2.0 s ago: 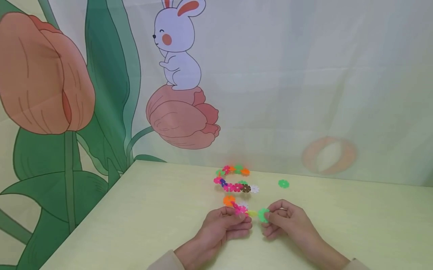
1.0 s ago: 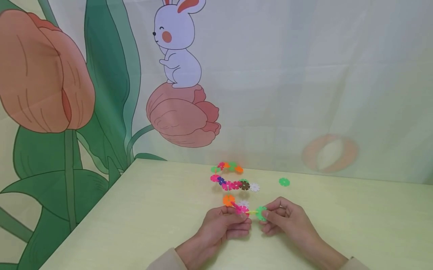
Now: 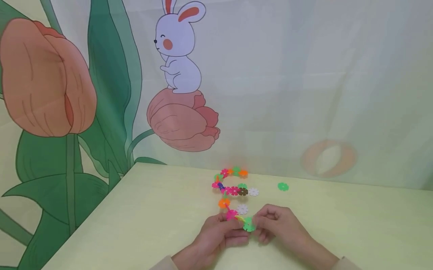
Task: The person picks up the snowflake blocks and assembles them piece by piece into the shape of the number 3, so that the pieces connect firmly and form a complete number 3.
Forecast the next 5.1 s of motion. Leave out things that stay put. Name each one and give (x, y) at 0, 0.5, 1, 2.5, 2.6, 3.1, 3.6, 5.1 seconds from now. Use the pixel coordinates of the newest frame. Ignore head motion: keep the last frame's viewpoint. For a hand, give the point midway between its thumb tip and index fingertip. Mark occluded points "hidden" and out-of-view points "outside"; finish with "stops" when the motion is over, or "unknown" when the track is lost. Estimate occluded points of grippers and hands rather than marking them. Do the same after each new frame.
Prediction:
green snowflake block: (283, 187) (283, 187) (281, 189) (257, 219) (257, 219) (256, 219) (254, 220) (252, 216)
right hand: (252, 210) (279, 179) (276, 187) (255, 212) (256, 211) (255, 213) (253, 213) (249, 212)

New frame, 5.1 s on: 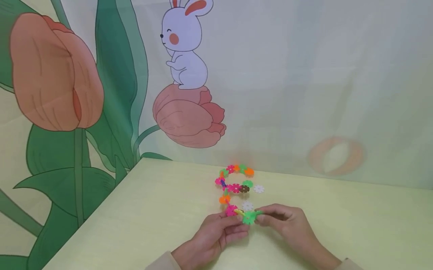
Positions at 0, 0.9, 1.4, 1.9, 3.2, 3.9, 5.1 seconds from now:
green snowflake block: (249, 218) (235, 215) (236, 216) (236, 215) (234, 217) (218, 217) (220, 215)
green snowflake block: (257, 214) (246, 215) (247, 216) (246, 214) (242, 216) (228, 217) (229, 213)
white snowflake block: (259, 189) (259, 189) (259, 195) (256, 212) (251, 216) (238, 221) (239, 218)
white snowflake block: (248, 206) (248, 206) (248, 206) (248, 206) (248, 206) (247, 206) (251, 215)
left hand: (240, 209) (241, 213) (242, 214) (240, 212) (239, 212) (232, 212) (232, 208)
right hand: (254, 209) (256, 184) (257, 190) (256, 203) (250, 207) (246, 198) (251, 210)

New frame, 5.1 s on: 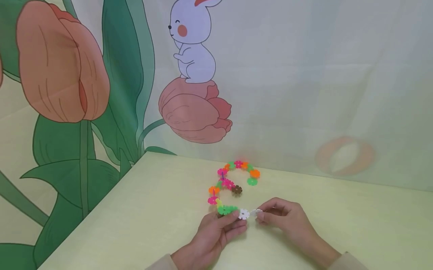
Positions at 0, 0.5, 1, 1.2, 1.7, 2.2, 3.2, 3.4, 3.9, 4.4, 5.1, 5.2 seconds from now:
green snowflake block: (224, 211) (224, 211) (226, 212) (226, 213) (220, 213) (213, 212) (217, 211) stops
white snowflake block: (244, 214) (244, 215) (246, 216) (246, 217) (240, 219) (231, 222) (234, 222) stops
white snowflake block: (256, 212) (257, 212) (253, 210) (253, 211) (248, 213) (240, 219) (243, 218) stops
green snowflake block: (252, 181) (252, 181) (252, 181) (252, 181) (252, 181) (252, 181) (258, 191) (257, 202) (255, 216) (256, 214) (253, 217) (253, 217)
right hand: (255, 208) (254, 207) (251, 204) (251, 204) (246, 207) (250, 183) (254, 187) (254, 192) (254, 204) (254, 204) (250, 206) (249, 206)

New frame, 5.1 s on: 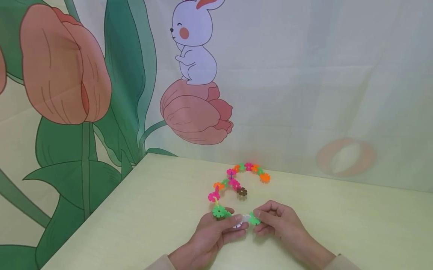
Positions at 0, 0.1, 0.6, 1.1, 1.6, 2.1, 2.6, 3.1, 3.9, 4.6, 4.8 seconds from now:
multicolored snowflake block assembly: (233, 183) (234, 183) (235, 184) (237, 183) (242, 184) (253, 187) (252, 187) (254, 191) (283, 220) (298, 229) (299, 226)
green snowflake block: (219, 212) (220, 212) (220, 211) (223, 202) (231, 193) (239, 179) (225, 165) (218, 164) (243, 202) (258, 244) (257, 231)
green snowflake block: (227, 214) (228, 214) (230, 209) (231, 203) (237, 196) (246, 174) (234, 160) (224, 156) (246, 196) (252, 217) (254, 224)
white snowflake block: (237, 223) (238, 223) (237, 220) (241, 209) (248, 198) (257, 173) (243, 154) (230, 149) (248, 191) (255, 207) (257, 212)
white snowflake block: (246, 218) (247, 219) (246, 217) (250, 206) (256, 197) (267, 175) (253, 156) (239, 149) (254, 190) (253, 218) (262, 206)
green snowflake block: (254, 218) (255, 218) (255, 216) (260, 206) (266, 198) (278, 176) (264, 156) (251, 149) (261, 190) (257, 211) (268, 202)
left hand: (236, 207) (237, 207) (230, 200) (219, 196) (225, 184) (231, 181) (227, 174) (224, 175) (250, 211) (257, 238) (253, 229)
right hand: (251, 207) (250, 207) (250, 204) (256, 195) (261, 189) (271, 180) (274, 180) (281, 191) (295, 181) (303, 190) (305, 198)

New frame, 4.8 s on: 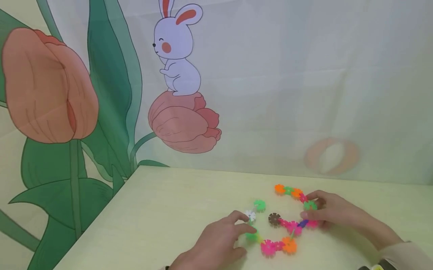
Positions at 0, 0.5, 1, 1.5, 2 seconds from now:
multicolored snowflake block assembly: (292, 227) (291, 215) (296, 217) (295, 219) (291, 216)
green snowflake block: (252, 235) (265, 252) (304, 266) stops
green snowflake block: (248, 229) (255, 246) hidden hidden hidden
green snowflake block: (260, 205) (238, 220) (248, 237) (259, 257) (261, 260)
left hand: (247, 233) (255, 240) unknown
right hand: (296, 199) (295, 189) (292, 188) (294, 201) (290, 199)

